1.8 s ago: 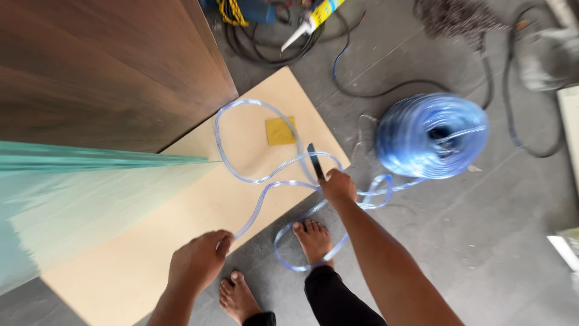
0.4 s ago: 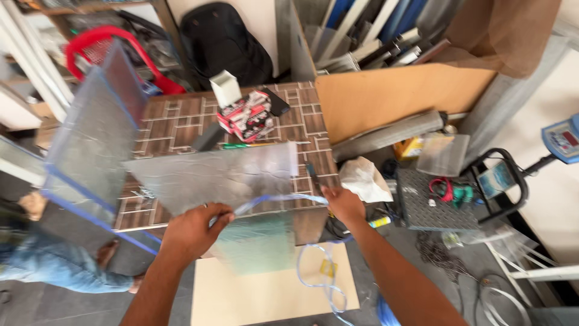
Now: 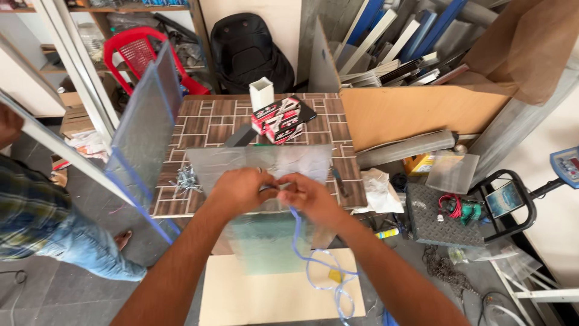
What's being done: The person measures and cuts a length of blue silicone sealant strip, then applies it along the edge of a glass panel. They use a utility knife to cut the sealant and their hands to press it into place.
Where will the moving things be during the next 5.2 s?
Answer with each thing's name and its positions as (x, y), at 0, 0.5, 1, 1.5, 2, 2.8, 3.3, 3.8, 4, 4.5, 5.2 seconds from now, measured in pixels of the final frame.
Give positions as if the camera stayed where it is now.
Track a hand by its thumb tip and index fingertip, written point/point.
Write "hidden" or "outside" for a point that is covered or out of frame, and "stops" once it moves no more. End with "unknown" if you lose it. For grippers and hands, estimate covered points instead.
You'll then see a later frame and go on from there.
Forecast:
blue translucent sealant strip: (297, 231) (307, 209) (275, 192) (278, 186) (278, 186) (277, 179) (278, 186) (278, 190) (279, 190) (280, 197) (269, 198)
left hand: (275, 195)/(273, 189) (256, 164)/(259, 160) (215, 151)/(203, 136) (215, 132)/(217, 144) (217, 132)/(216, 140) (216, 133)/(217, 140) (216, 132)/(216, 141) (219, 133)/(220, 145) (221, 133)/(222, 144) (223, 134)/(223, 139) (232, 146)/(208, 109)
right hand: (283, 194)/(279, 184) (271, 166)/(269, 168) (236, 136)/(234, 127) (227, 135)/(224, 129) (227, 134)/(224, 130) (228, 137)/(224, 133) (229, 135)/(226, 132) (226, 134)/(222, 131) (227, 134)/(222, 131) (233, 133)/(227, 133) (233, 141)/(230, 139)

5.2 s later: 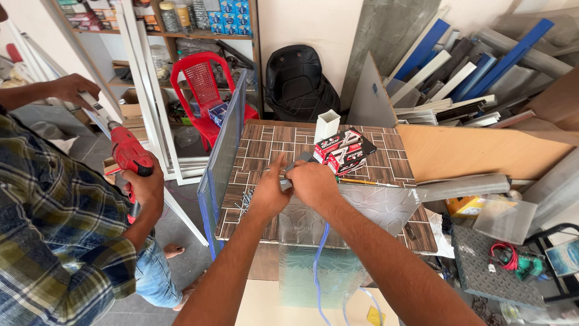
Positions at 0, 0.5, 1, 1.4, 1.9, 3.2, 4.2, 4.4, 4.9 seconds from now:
blue translucent sealant strip: (321, 246) (330, 240) (348, 239) (345, 238) (341, 237) (357, 236) (363, 240) (368, 241) (403, 254)
left hand: (292, 188)/(280, 152) (299, 195)/(284, 180) (300, 198)/(287, 158) (281, 189)/(277, 178) (281, 186)/(278, 175) (325, 200)/(317, 176) (329, 203)/(319, 183) (328, 211)/(317, 193) (335, 223)/(316, 207)
right hand: (296, 186)/(294, 182) (307, 190)/(306, 181) (310, 181)/(304, 176) (309, 183)/(305, 179) (308, 182)/(304, 181) (327, 184)/(323, 179) (334, 190)/(330, 184) (337, 201)/(340, 193) (361, 208)/(359, 202)

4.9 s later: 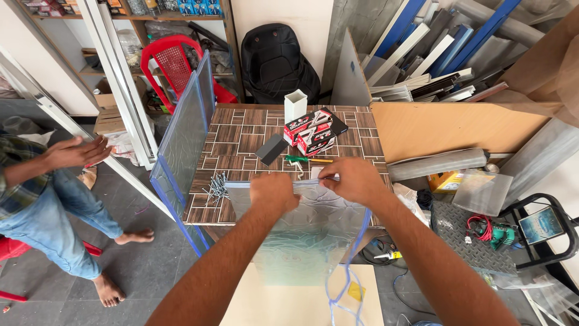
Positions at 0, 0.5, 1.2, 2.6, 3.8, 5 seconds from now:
blue translucent sealant strip: (365, 226) (391, 226) (384, 231) (410, 238) (381, 219) (381, 215)
left hand: (300, 200)/(283, 186) (317, 201)/(301, 187) (331, 200)/(323, 174) (355, 201)/(337, 181) (367, 198)/(368, 167) (368, 188)/(364, 180)
right hand: (322, 183)/(321, 178) (355, 192)/(354, 187) (358, 188)/(357, 180) (375, 193)/(371, 185) (382, 194)/(378, 188) (390, 204)/(393, 199)

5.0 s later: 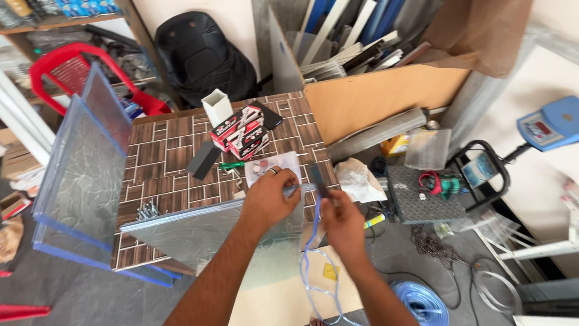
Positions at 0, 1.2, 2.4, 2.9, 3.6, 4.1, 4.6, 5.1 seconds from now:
blue translucent sealant strip: (317, 217) (319, 193) (317, 190) (317, 191) (314, 218) (310, 229) (314, 187) (316, 191)
dark utility knife: (319, 182) (302, 190) (304, 193) (303, 190) (312, 170) (311, 181) (302, 184) (306, 193)
right hand: (326, 201)/(330, 194) (305, 212)/(310, 200) (307, 213)/(313, 205) (306, 209)/(311, 201) (319, 186)/(323, 178) (317, 203)/(322, 197) (307, 204)/(314, 199) (309, 211)/(316, 208)

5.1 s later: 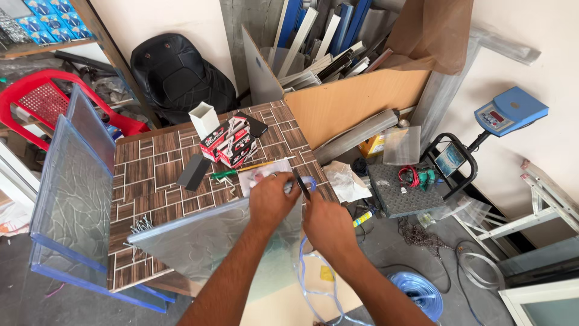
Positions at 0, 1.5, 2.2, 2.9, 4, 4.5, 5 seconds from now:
blue translucent sealant strip: (311, 183) (309, 181) (305, 179) (308, 213) (307, 179) (306, 209) (327, 208)
dark utility knife: (302, 185) (300, 183) (295, 176) (312, 164) (298, 178) (300, 165) (310, 170)
left hand: (299, 183)/(294, 177) (293, 184)/(289, 177) (296, 184)/(291, 177) (293, 185)/(289, 179) (290, 188)/(289, 178) (291, 190)/(286, 181) (294, 200)/(283, 179)
right hand: (306, 202)/(312, 199) (307, 202)/(310, 195) (305, 201)/(310, 195) (310, 181)/(309, 174) (301, 194)/(307, 199) (305, 182)/(297, 179) (307, 184)/(307, 177)

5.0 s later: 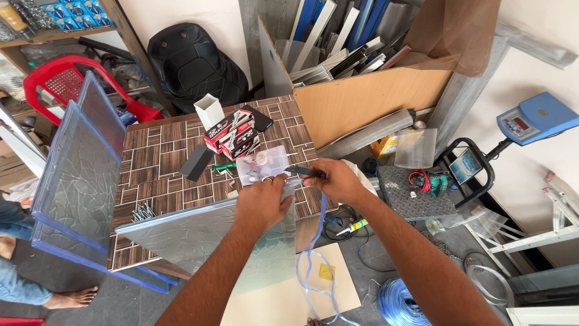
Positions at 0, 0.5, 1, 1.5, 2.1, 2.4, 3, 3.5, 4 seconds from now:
blue translucent sealant strip: (323, 210) (313, 219) (286, 188) (297, 221) (293, 218) (296, 218) (299, 204) (312, 215) (376, 201)
dark utility knife: (306, 171) (313, 186) (310, 198) (315, 182) (307, 189) stops
textured glass panel: (222, 235) (222, 235) (222, 235) (222, 235) (222, 235) (223, 233) (226, 232) (244, 245) (304, 242)
left hand: (290, 199)/(281, 177) (288, 197)/(284, 173) (291, 191)/(277, 182) (290, 188)/(273, 189) (294, 188)/(276, 188) (296, 189)/(278, 186) (266, 202)/(258, 177) (233, 234)/(224, 223) (298, 228)/(286, 223)
right hand: (305, 184)/(305, 177) (301, 198)/(301, 192) (295, 201)/(293, 190) (305, 195)/(304, 192) (301, 218)/(296, 190) (293, 228)/(297, 192) (289, 212)/(291, 201) (293, 229)/(300, 224) (357, 219)/(361, 213)

